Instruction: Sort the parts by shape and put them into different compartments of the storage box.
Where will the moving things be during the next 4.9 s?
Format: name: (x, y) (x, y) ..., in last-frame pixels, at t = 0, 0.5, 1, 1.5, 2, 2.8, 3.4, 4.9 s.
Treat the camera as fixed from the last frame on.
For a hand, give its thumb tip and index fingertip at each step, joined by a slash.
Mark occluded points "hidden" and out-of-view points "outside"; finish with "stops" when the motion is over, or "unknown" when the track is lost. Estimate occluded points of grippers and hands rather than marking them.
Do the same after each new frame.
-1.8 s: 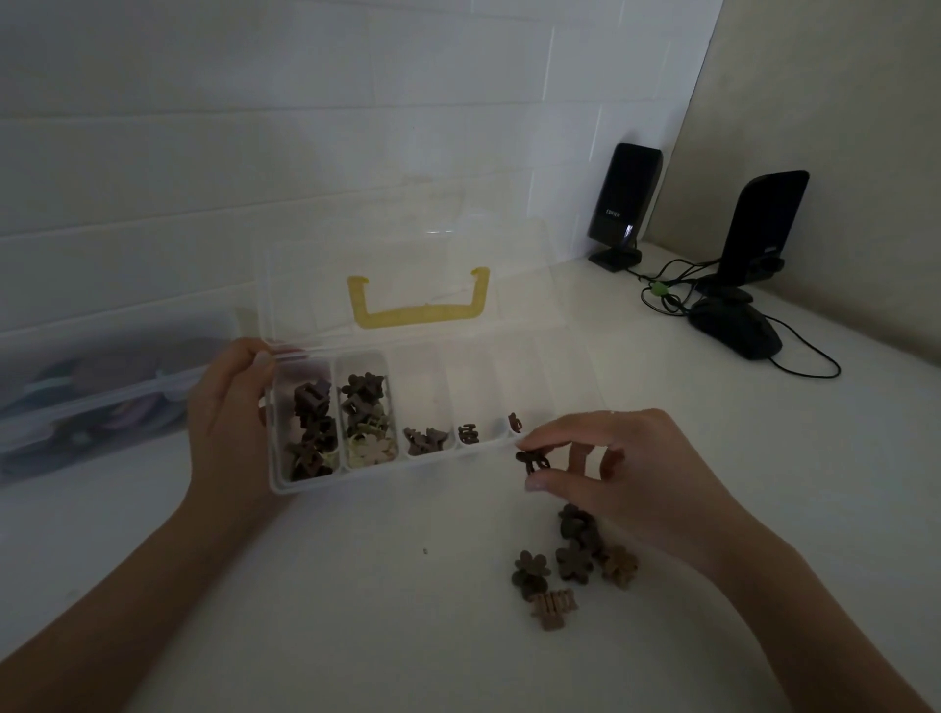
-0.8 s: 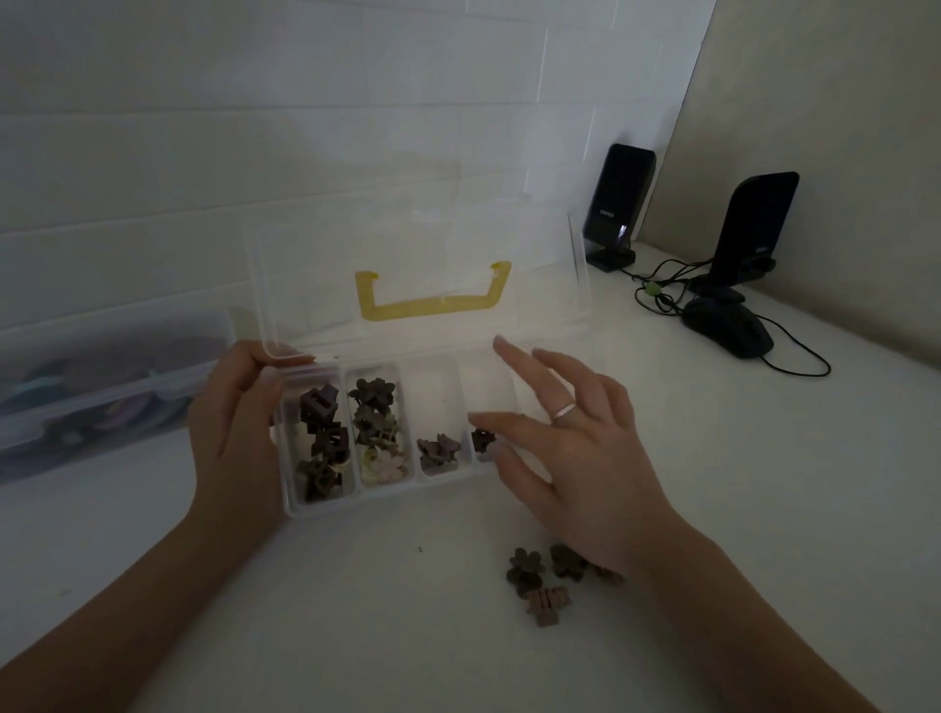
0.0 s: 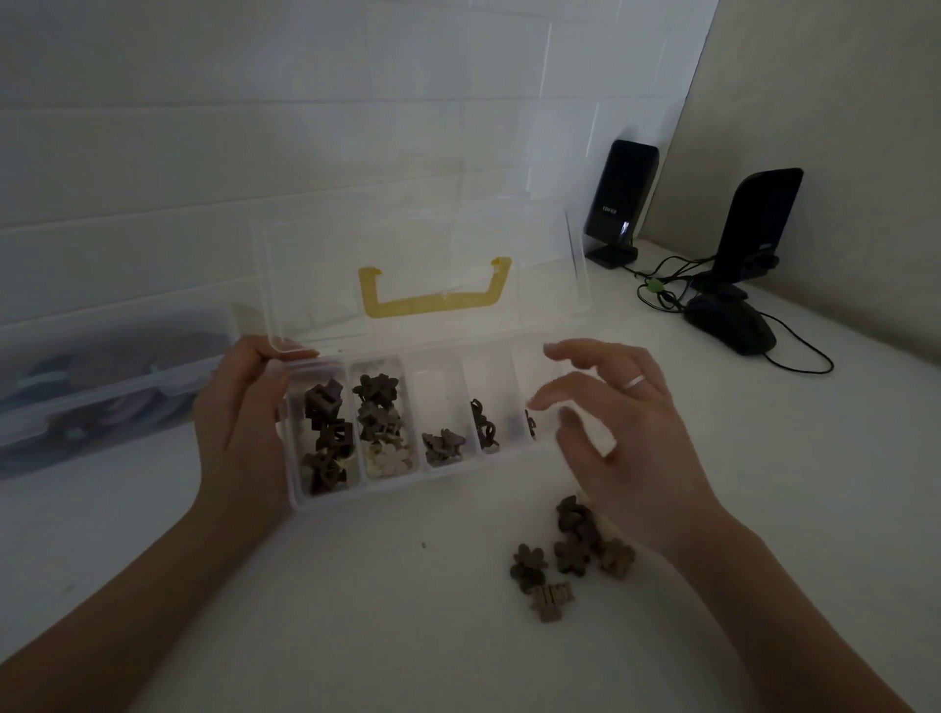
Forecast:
white claw clip: hidden hidden (571, 477) (519, 482) (527, 484) (541, 488) (538, 467) (580, 362)
right hand: (567, 407)/(534, 400) (609, 488)/(569, 470) (564, 499)/(564, 469) (560, 485)/(552, 465) (511, 497)/(486, 482) (516, 513)/(526, 485) (523, 486)/(523, 452) (577, 374)/(571, 339)

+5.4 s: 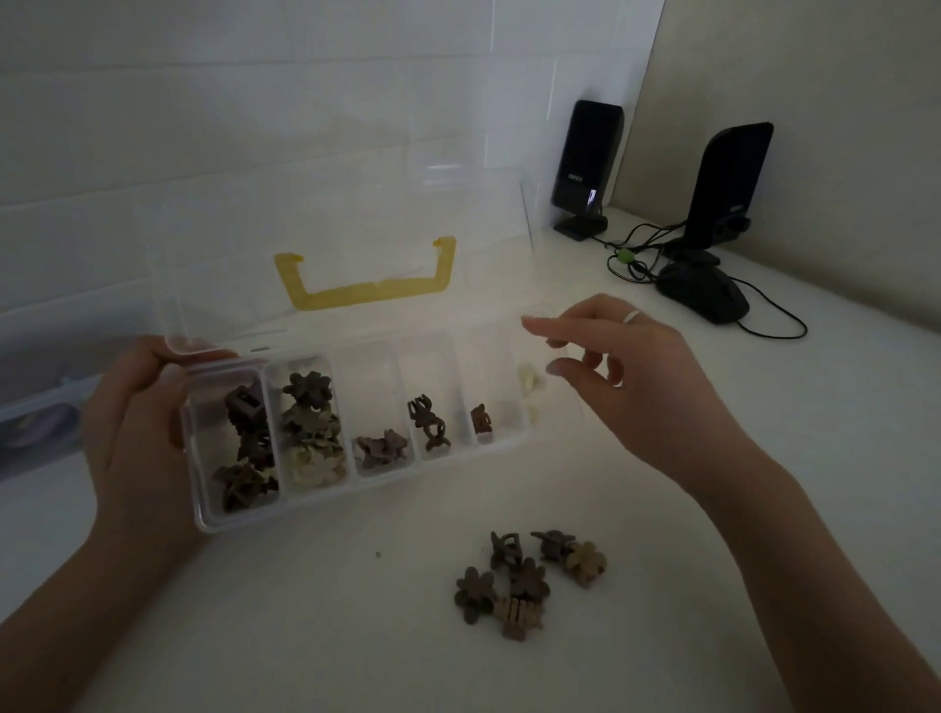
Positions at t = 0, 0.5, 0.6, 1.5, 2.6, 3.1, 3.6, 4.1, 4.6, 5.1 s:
small dark openwork claw clip: (506, 550) (506, 550) (506, 550) (494, 573) (506, 397) stops
small gray-purple claw clip: (554, 545) (554, 545) (554, 545) (554, 545) (554, 545) (554, 545) (513, 505) (456, 514) (484, 469) (494, 421)
tan flower hair clip: (585, 563) (585, 563) (585, 563) (585, 563) (585, 563) (585, 563) (538, 493) (479, 512) stops
right hand: (549, 363)/(518, 317) (491, 535)/(471, 504) (480, 536)/(454, 516) (484, 602)/(477, 572) (535, 410)/(519, 407) (560, 588)/(513, 524) (526, 522)/(500, 507) (465, 530)/(438, 507) (493, 482)/(466, 455) (535, 427)/(507, 423)

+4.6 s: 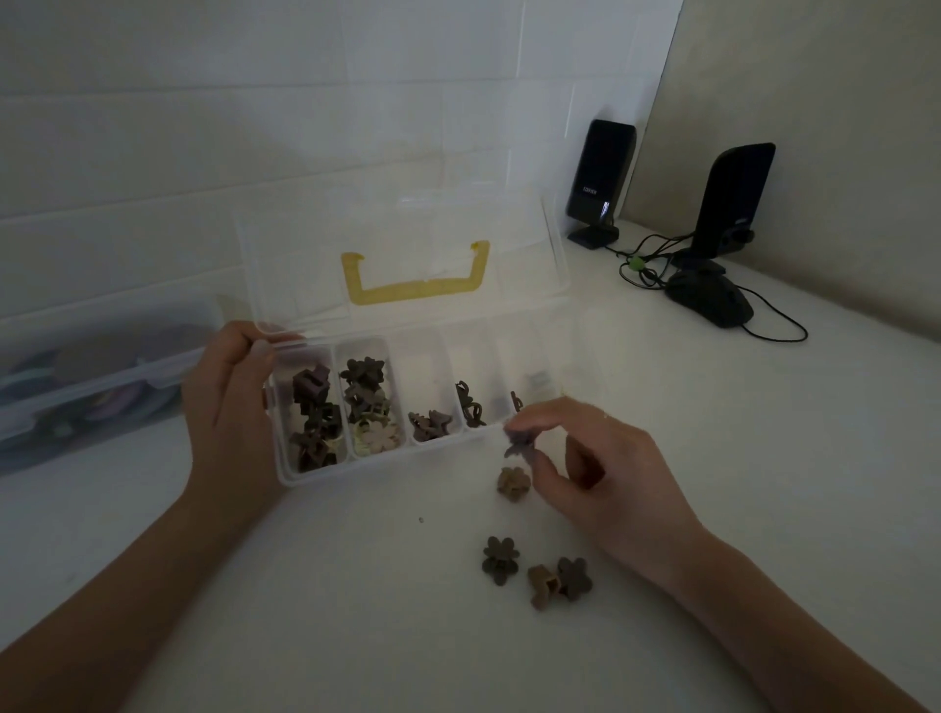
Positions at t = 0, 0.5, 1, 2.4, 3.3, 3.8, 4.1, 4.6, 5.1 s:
small gray-purple claw clip: (520, 442) (528, 402) (528, 402) hidden hidden hidden hidden hidden hidden
tan flower hair clip: (513, 482) (513, 482) (507, 485) (374, 375) (384, 382) stops
dark olive flower hair clip: (500, 559) (500, 559) (500, 559) (500, 559) (488, 487) (382, 344) (362, 378) (367, 367) (367, 367)
pinkish beige claw clip: (543, 585) (543, 585) (543, 585) (543, 585) (543, 585) (543, 585) (543, 585) (543, 585) (513, 509)
right hand: (527, 455)/(506, 429) (564, 409)/(539, 404) (520, 496)/(505, 461) (387, 392)/(386, 389) (464, 503)/(461, 483) (374, 356)/(387, 346) (366, 362)/(357, 356) (496, 370)/(472, 360) (500, 531)/(484, 507)

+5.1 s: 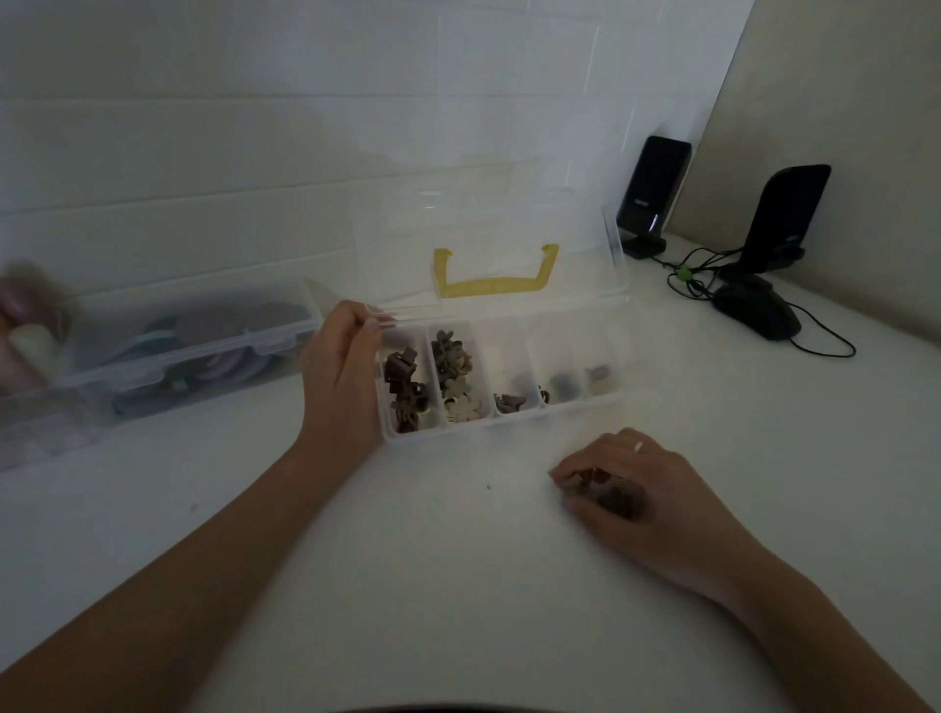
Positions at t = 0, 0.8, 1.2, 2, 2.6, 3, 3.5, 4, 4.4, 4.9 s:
pinkish beige claw clip: (575, 482) (553, 476) (574, 441) (594, 357) (525, 395) stops
dark brown flower hair clip: (616, 501) (616, 501) (616, 501) (616, 501) (616, 501) (622, 499) (541, 439) (467, 381) stops
right hand: (565, 499)/(549, 479) (554, 498)/(553, 467) (566, 465)/(572, 441) (583, 374)/(600, 356) (580, 453)/(597, 442) (613, 547)/(589, 482) (526, 468)/(524, 444) (487, 382)/(465, 375) (414, 449)/(405, 423) (653, 287)/(638, 263)

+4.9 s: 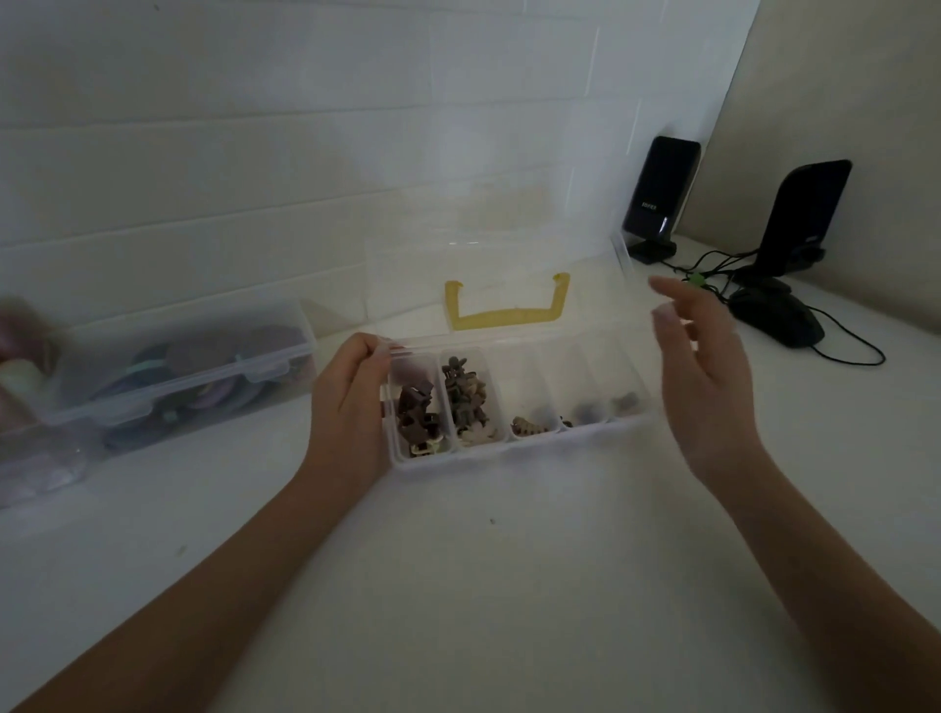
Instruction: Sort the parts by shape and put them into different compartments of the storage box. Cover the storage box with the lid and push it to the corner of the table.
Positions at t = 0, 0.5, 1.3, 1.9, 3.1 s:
clear storage box with yellow handle: (512, 365) (526, 373) (538, 413) (538, 411) (468, 339)
left hand: (385, 350)/(398, 354) (397, 381)/(403, 333) (421, 371)/(429, 347) (420, 365)/(430, 332) (428, 365)/(436, 332)
right hand: (662, 303)/(646, 276) (701, 303)/(630, 320) (659, 365)/(651, 335) (680, 357)/(651, 342) (508, 373)/(514, 303)

